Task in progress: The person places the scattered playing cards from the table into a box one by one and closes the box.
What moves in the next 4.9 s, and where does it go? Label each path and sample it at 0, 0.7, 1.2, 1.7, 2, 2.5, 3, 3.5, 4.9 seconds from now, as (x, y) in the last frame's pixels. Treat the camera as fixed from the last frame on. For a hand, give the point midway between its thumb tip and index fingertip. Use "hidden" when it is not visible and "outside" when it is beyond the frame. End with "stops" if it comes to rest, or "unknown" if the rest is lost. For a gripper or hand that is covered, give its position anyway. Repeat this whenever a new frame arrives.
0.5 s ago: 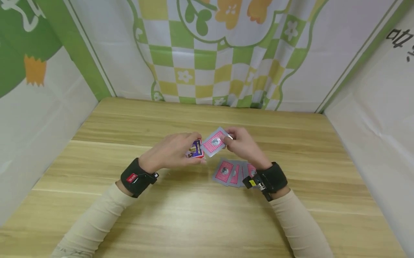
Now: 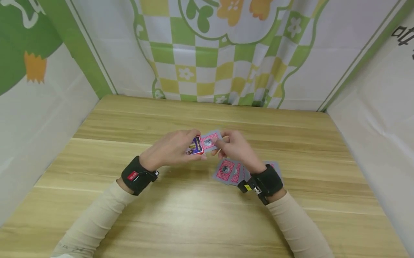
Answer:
red-backed playing card: (226, 170) (226, 170) (224, 171) (225, 168) (223, 161) (222, 144) (215, 144) (210, 151) hidden
left hand: (197, 148) (200, 151) (199, 151) (199, 151) (199, 151) (199, 153) (199, 151) (200, 154) (199, 156)
right hand: (209, 142) (209, 154) (223, 169) (223, 164) (222, 152) (219, 137) (215, 141) (205, 150) (234, 164)

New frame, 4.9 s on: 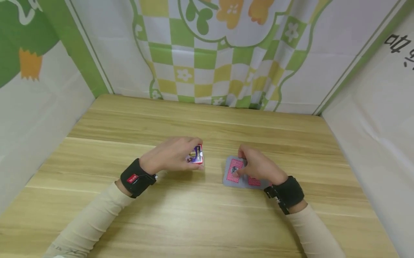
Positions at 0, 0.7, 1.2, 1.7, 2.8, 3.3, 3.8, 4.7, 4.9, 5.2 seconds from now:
purple playing card box: (195, 155) (196, 156) (199, 159) (201, 159) (203, 161) stops
red-backed playing card: (234, 171) (232, 164) (224, 155) (223, 154) hidden hidden hidden hidden hidden hidden
red-backed playing card: hidden (231, 176) (231, 176) (231, 176) (232, 173) (233, 172) (236, 163) (225, 156) (219, 158) (217, 161)
left hand: (197, 157) (197, 158) (200, 160) (204, 159) (205, 162) (204, 162) (204, 164) stops
right hand: (231, 166) (228, 155) (223, 147) (223, 149) (229, 166) (231, 169) (233, 161) (218, 149) (212, 154) (213, 155)

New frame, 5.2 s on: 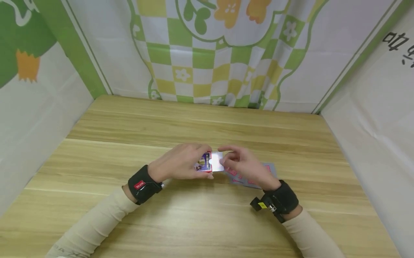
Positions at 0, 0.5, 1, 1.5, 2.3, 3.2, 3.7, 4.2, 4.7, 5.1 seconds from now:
red-backed playing card: (233, 171) (234, 168) (235, 166) (235, 165) (228, 156) hidden hidden hidden hidden hidden
red-backed playing card: hidden hidden hidden hidden (239, 167) (241, 165) (241, 163) (241, 163) (239, 162) (232, 155)
right hand: (213, 155) (209, 162) (235, 165) (234, 162) (223, 147) (209, 160) (236, 156) (238, 162) (238, 156) (228, 151)

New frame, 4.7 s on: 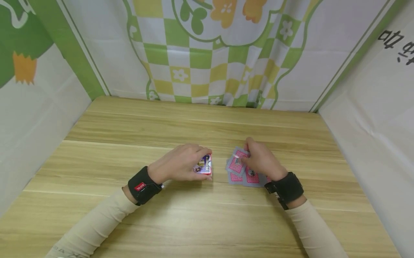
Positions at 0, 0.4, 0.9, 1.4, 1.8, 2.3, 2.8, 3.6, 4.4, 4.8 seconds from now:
purple playing card box: (204, 165) (202, 163) (203, 163) (202, 162) (204, 164) (204, 164) (204, 164) (204, 164) (218, 152) (233, 152)
red-backed playing card: (237, 161) (229, 154) (224, 155) (215, 159) hidden hidden hidden hidden hidden hidden
red-backed playing card: (236, 177) (236, 177) (236, 177) (236, 177) (236, 177) (236, 177) (230, 166) (227, 159) (240, 151) hidden
left hand: (205, 166) (205, 164) (205, 163) (205, 162) (206, 164) (205, 165) (205, 165) (205, 165) (220, 155) (236, 152)
right hand: (236, 155) (226, 150) (222, 151) (212, 157) (214, 162) (235, 163) (228, 160) (219, 148) (221, 143) (233, 144)

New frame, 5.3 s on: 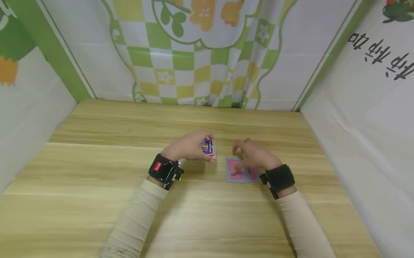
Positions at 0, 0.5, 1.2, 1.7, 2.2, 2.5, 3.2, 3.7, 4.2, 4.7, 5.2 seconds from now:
purple playing card box: (208, 148) (207, 148) (210, 145) (214, 142) (215, 141) (215, 141) (218, 140) (213, 137) (217, 146) stops
red-backed playing card: (235, 170) (236, 167) (232, 140) (229, 134) (232, 132) (233, 131) (232, 131) hidden hidden hidden hidden
left hand: (209, 151) (209, 150) (211, 148) (215, 144) (217, 144) (217, 144) (221, 141) (214, 140) (217, 147) (216, 150) (215, 151)
right hand: (228, 161) (232, 158) (231, 130) (231, 125) (232, 123) (233, 123) (234, 125) (213, 136) (229, 161) (230, 159) (229, 157)

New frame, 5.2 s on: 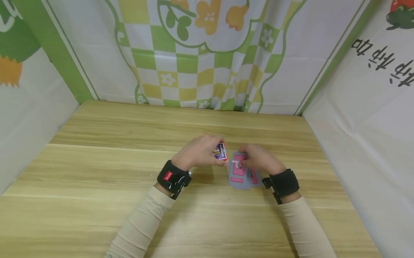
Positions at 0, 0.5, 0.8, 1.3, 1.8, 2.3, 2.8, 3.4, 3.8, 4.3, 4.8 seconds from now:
red-backed playing card: (239, 164) (242, 143) (240, 142) (230, 146) hidden hidden hidden hidden hidden hidden hidden
red-backed playing card: (237, 179) (237, 179) (237, 179) (237, 179) (237, 179) (237, 179) (237, 169) (239, 146) (237, 142) (231, 139) hidden
right hand: (232, 161) (236, 133) (235, 130) (222, 140) (227, 144) (233, 163) (233, 164) (239, 136) (240, 132) (237, 133) (222, 149)

